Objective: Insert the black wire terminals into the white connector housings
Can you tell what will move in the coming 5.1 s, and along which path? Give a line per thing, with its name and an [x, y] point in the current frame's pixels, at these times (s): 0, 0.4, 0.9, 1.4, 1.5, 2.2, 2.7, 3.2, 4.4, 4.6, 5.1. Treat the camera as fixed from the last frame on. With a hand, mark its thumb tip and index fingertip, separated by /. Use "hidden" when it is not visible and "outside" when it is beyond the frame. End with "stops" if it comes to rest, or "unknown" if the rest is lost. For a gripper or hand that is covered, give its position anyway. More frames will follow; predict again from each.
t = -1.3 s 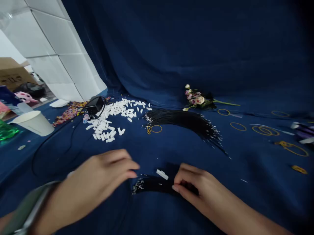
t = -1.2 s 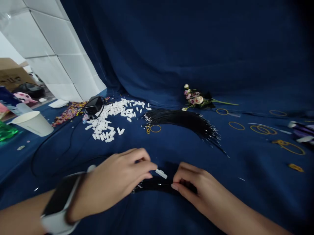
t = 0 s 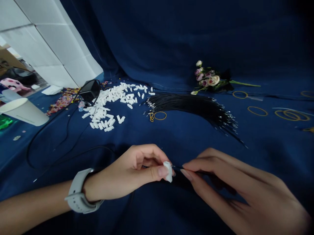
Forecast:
white connector housing: [168, 172] [168, 173] [168, 178] [156, 152] [156, 152] [159, 160] [159, 159] [163, 174] [157, 155] [161, 162] [163, 167]
thin black wire: [179, 168] [177, 170] [174, 175] [202, 158] [201, 158] [184, 151] [184, 151] hidden hidden hidden hidden
thin black wire: hidden hidden hidden hidden [165, 182] [175, 155] [174, 157] [169, 169] hidden hidden hidden
thin black wire: hidden hidden hidden hidden hidden hidden hidden hidden [171, 170] [173, 161] [172, 164]
left hand: [175, 169]/[171, 169] [174, 172]/[171, 172] [172, 175]/[172, 178] [161, 148]/[158, 151] [161, 149]/[158, 151] [164, 157]/[160, 158] [164, 156]/[160, 157] [169, 171]/[167, 172] [164, 152]/[159, 154] [169, 160]/[162, 160] [173, 165]/[165, 165]
right hand: [191, 170]/[186, 173] [186, 171]/[183, 176] [188, 173]/[179, 182] [170, 179]/[170, 190] [171, 179]/[173, 192] [188, 158]/[181, 163] [187, 157]/[179, 163] [180, 167]/[174, 178] [183, 165]/[177, 177] [185, 161]/[179, 168] [184, 162]/[176, 171]

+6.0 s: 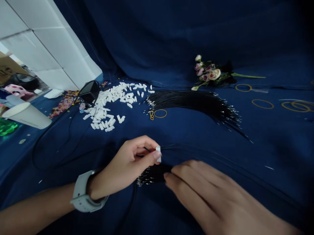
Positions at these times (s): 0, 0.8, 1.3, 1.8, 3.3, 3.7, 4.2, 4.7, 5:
white connector housing: [158, 154] [159, 156] [158, 154] [159, 155] [161, 159] stops
thin black wire: hidden [174, 154] [182, 156] [181, 153] [173, 165] stops
right hand: [190, 182]/[169, 182] [187, 154]/[180, 161] [192, 152]/[187, 163] [194, 154]/[189, 165] [186, 164]/[180, 175] [186, 165]/[180, 175] [187, 165]/[178, 175] [190, 166]/[182, 181] [194, 169]/[185, 186]

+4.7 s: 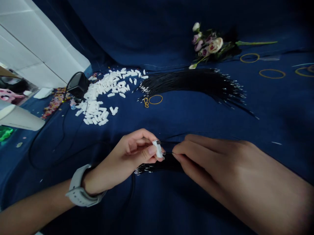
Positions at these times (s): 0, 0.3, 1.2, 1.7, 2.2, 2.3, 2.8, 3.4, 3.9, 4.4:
white connector housing: [158, 149] [158, 149] [158, 149] [159, 151] [160, 150] [160, 151] [161, 151] [151, 136] [149, 135] [153, 142]
thin black wire: hidden hidden hidden hidden hidden hidden hidden hidden [162, 162] [165, 143]
left hand: [162, 146]/[160, 147] [162, 146]/[159, 148] [162, 146]/[160, 147] [162, 145]/[159, 149] [166, 145]/[160, 148] [167, 146]/[161, 149] [170, 149]/[163, 151] [153, 133]/[150, 135] [152, 131]/[148, 130] [156, 138]/[155, 139]
right hand: [187, 152]/[179, 168] [192, 155]/[183, 172] [190, 156]/[180, 169] [188, 153]/[179, 169] [190, 160]/[178, 165] [190, 159]/[179, 166] [184, 159]/[176, 169] [192, 136]/[184, 132] [174, 155]/[174, 169] [176, 140]/[169, 149]

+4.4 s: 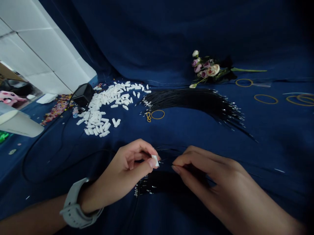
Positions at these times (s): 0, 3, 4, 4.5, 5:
left hand: [159, 158]/[158, 158] [156, 159]/[155, 152] [159, 165]/[155, 157] [159, 168]/[156, 160] [161, 168]/[157, 159]
right hand: [179, 162]/[172, 171] [182, 182]/[174, 170] [177, 165]/[172, 175] stops

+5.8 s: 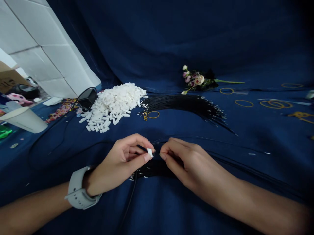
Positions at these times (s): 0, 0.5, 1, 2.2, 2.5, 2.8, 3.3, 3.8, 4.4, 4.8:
white connector housing: [150, 153] [147, 144] [133, 131] [138, 142] [141, 147] [143, 151] [144, 153] [146, 155] [149, 162] [149, 165]
thin black wire: hidden hidden hidden [153, 177] [159, 148] [157, 152] [158, 153] [159, 158] [154, 160] [158, 164]
left hand: [155, 154]/[154, 149] [151, 149]/[146, 130] [141, 133]/[138, 128] [146, 148]/[142, 134] [149, 155]/[145, 141] [151, 160]/[149, 146] [152, 161]/[152, 148] [153, 162]/[154, 149] [156, 172]/[159, 158] [157, 175]/[160, 162]
right hand: [165, 152]/[162, 161] [173, 152]/[162, 136] unknown

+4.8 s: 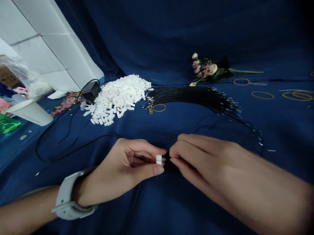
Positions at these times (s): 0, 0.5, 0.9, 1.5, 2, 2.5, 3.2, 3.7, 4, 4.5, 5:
white connector housing: [159, 160] [154, 147] [154, 148] [153, 147] [157, 152] [156, 151] [157, 155] [158, 152] [149, 141] [150, 142] [156, 153]
thin black wire: hidden hidden [162, 171] [164, 162] [167, 153] [168, 150] [165, 153] [165, 152] hidden hidden hidden
thin black wire: hidden hidden hidden hidden hidden hidden hidden hidden hidden [163, 167] [165, 156]
left hand: [167, 170]/[171, 157] [162, 155]/[159, 142] [162, 156]/[159, 144] [162, 156]/[158, 144] [166, 169]/[163, 150] [164, 165]/[161, 148] [165, 170]/[162, 153] [165, 166]/[163, 150] [159, 148]/[153, 138] [158, 149]/[154, 139] [163, 161]/[160, 150]
right hand: [189, 160]/[181, 167] [198, 140]/[187, 127] [193, 179]/[172, 179] [181, 163]/[177, 174] [185, 150]/[173, 161] [177, 143]/[172, 157] [177, 149]/[173, 161] [182, 149]/[170, 156] unknown

